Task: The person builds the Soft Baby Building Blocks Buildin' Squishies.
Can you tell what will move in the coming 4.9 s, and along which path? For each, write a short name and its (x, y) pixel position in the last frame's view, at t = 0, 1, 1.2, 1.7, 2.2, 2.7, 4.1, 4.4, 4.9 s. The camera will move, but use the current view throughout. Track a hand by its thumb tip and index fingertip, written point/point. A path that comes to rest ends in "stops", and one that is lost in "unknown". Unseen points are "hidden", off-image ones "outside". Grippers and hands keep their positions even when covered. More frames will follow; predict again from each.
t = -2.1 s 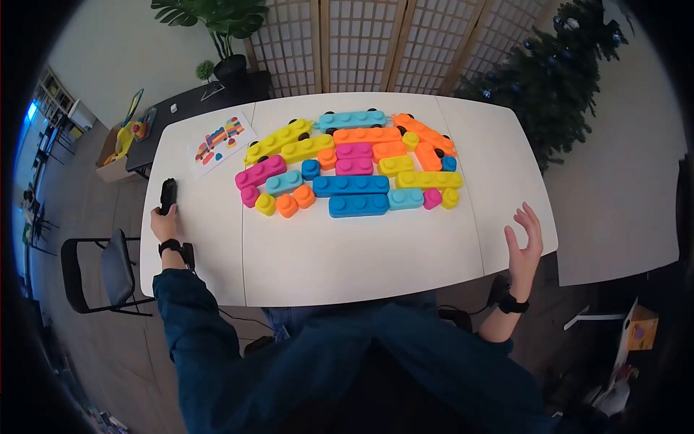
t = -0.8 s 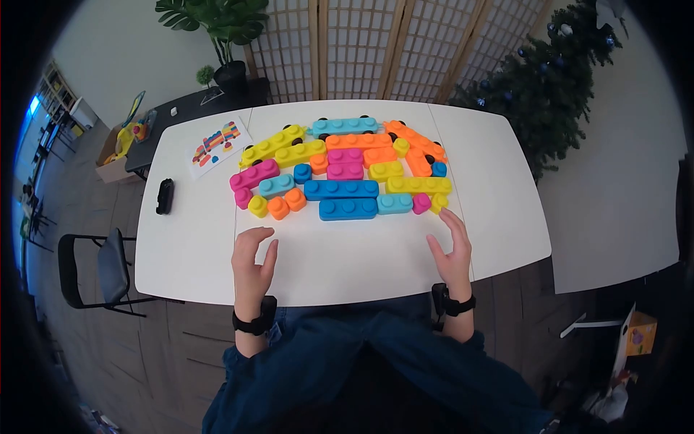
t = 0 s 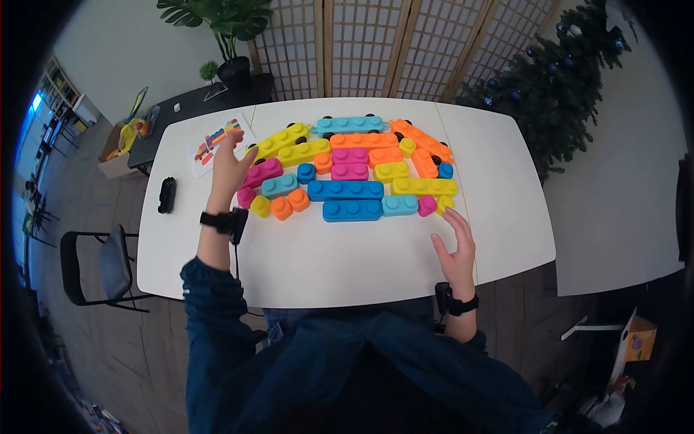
yellow wheeled base block: (280, 141) (324, 178) (358, 228) (360, 237) stops
pink one-stud block: (246, 197) (246, 197) (246, 197) (246, 197) (246, 197) (246, 197) (326, 234) stops
left hand: (252, 146)/(242, 132) (303, 195)/(304, 164) (337, 240)/(344, 211) (344, 249)/(350, 223) (331, 250)/(333, 224) (318, 239)/(316, 219) (331, 240)/(323, 223) stops
right hand: (435, 232)/(444, 211) (425, 221)/(433, 199) (400, 226)/(404, 201) (389, 241)/(388, 224) stops

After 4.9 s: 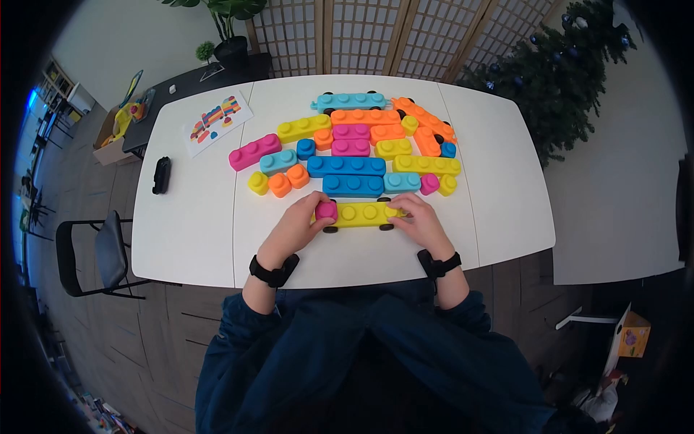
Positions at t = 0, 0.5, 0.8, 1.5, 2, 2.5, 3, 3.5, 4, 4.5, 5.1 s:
pink three-stud block: (255, 151) (255, 151) (255, 151) (250, 140) (353, 195) (372, 209) stops
yellow one-stud block: (258, 182) (258, 182) (258, 182) (258, 182) (258, 182) (258, 182) (258, 182) (258, 182) (258, 182) (254, 181) (339, 203)
left hand: (332, 221)/(326, 201) (328, 224)/(328, 196) (276, 172)/(264, 145) (237, 161)/(234, 139) (327, 210)/(335, 181) (323, 220)/(321, 194) (320, 218)/(321, 200) (320, 219)/(322, 199) (290, 203)/(286, 174) (259, 188)/(251, 166) (334, 215)/(344, 184)
right hand: (390, 217)/(390, 204) (388, 218)/(388, 203) (388, 217)/(388, 203) (387, 219)/(387, 204) (378, 206)/(383, 172) (392, 218)/(395, 194) (384, 220)/(383, 196) (379, 218)/(376, 197) stops

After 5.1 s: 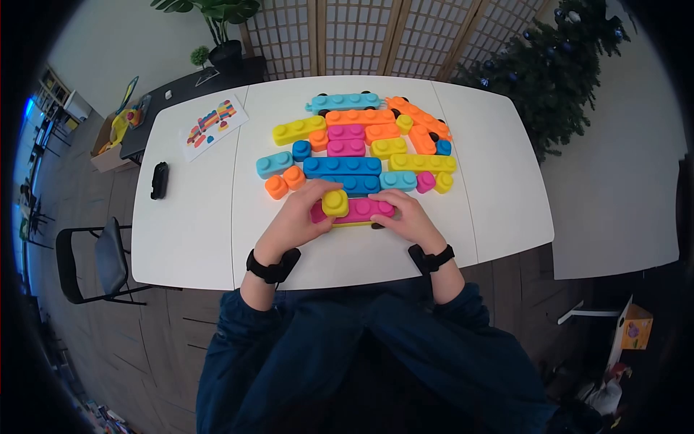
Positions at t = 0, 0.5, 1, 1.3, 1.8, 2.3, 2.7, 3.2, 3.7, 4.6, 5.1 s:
light blue two-stud block: (274, 164) (274, 164) (274, 164) (274, 164) (274, 164) (273, 162) (318, 165) (365, 190) (373, 204) stops
left hand: (331, 214)/(340, 184) (333, 221)/(340, 191) (337, 223)/(341, 191) (340, 222)/(339, 191) (326, 200)/(322, 170) (264, 168)/(262, 153) (307, 170)/(305, 152) (346, 207)/(347, 174) (338, 215)/(339, 188) (341, 216)/(335, 190) (289, 186)/(275, 163)

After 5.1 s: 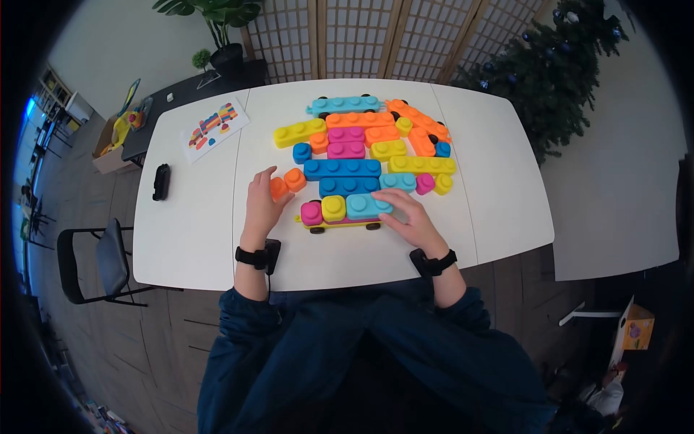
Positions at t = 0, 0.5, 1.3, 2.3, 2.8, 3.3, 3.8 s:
orange one-stud block: (278, 188) (302, 180) (355, 202) stops
orange one-stud block: (295, 180) (295, 180) (295, 180) (298, 172) (359, 181) (383, 195) (378, 200)
left hand: (289, 188)/(276, 165) (305, 187)/(296, 158) (357, 215)/(363, 187) (302, 180)/(296, 158) (355, 195)/(358, 159) (346, 212)/(348, 175) (339, 215)/(341, 188)
right hand: (382, 214)/(374, 193) (379, 214)/(379, 185) (376, 215)/(376, 189) (376, 214)/(378, 185) (366, 192)/(361, 155) (390, 202)/(388, 174) (383, 211)/(378, 189)

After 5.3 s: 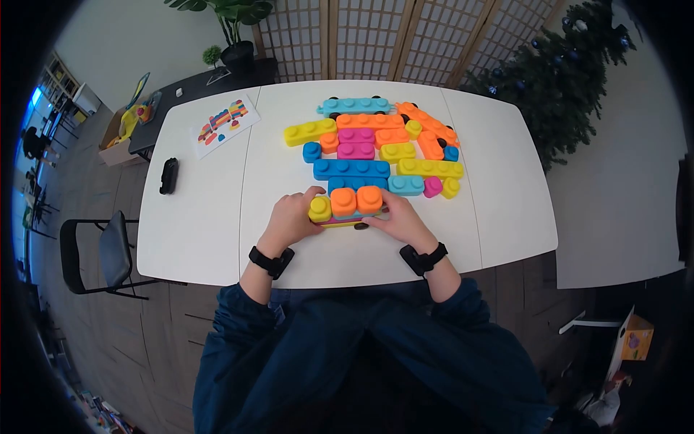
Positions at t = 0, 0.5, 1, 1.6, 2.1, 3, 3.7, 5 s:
yellow wheeled base block: (339, 225) (299, 218) (263, 134) (281, 134) (282, 143) (277, 147) stops
pink three-stud block: (346, 220) (302, 214) (263, 126) (283, 126) (286, 133) stops
yellow one-stud block: (319, 209) (267, 213) (236, 127) (259, 123) (262, 132) stops
light blue two-stud block: (357, 215) (306, 207) (264, 112) (287, 115) (290, 121) stops
orange one-stud block: (344, 202) (284, 196) (245, 106) (273, 106) stops
orange one-stud block: (370, 200) (310, 186) (264, 92) (290, 96) stops
light blue wheeled base block: (356, 105) (356, 105) (356, 105) (356, 105) (356, 105) (354, 104) (354, 100) (361, 219)
left hand: (320, 226)/(321, 193) (279, 226)/(272, 197) (251, 141)/(237, 114) (266, 139)/(258, 117) (272, 146)/(261, 126) (323, 186)/(320, 172) (321, 195)/(322, 185) (332, 235)/(330, 201)
right hand: (364, 218)/(367, 190) (349, 213)/(349, 182) (356, 223)/(355, 206) (369, 223)/(366, 207) (380, 204)/(378, 188) (381, 103)/(380, 93) (384, 103)/(382, 95) (395, 223)/(393, 209)

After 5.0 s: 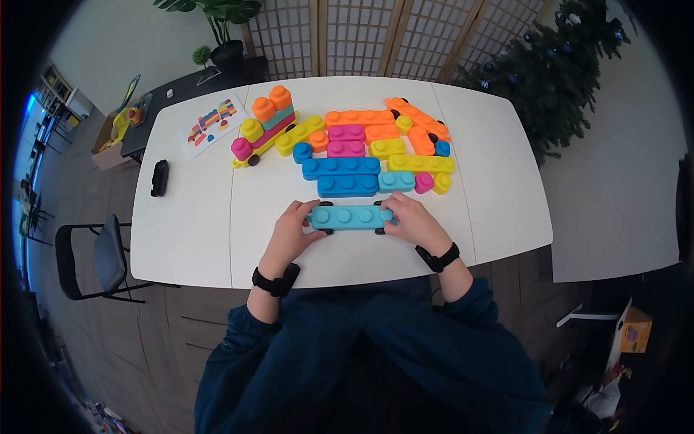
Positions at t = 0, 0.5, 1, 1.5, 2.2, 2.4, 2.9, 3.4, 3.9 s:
orange four-stud block: (359, 118) (359, 118) (359, 118) (359, 118) (360, 117) (370, 110) (370, 177) (356, 210) (356, 210)
left hand: (323, 234)/(320, 200) (322, 230)/(319, 200) (323, 227)/(320, 202) (326, 228)/(328, 199) (325, 227)/(326, 202) (324, 228)/(325, 203) (330, 222)/(313, 177) (325, 218)/(317, 192) (326, 215)/(320, 198)
right hand: (386, 220)/(384, 207) (390, 220)/(390, 206) (390, 215)/(390, 203) (413, 145)/(415, 132) (385, 114)/(386, 104) (399, 110)/(402, 98) (412, 187)/(416, 173) (394, 212)/(397, 194) (391, 213)/(393, 196)

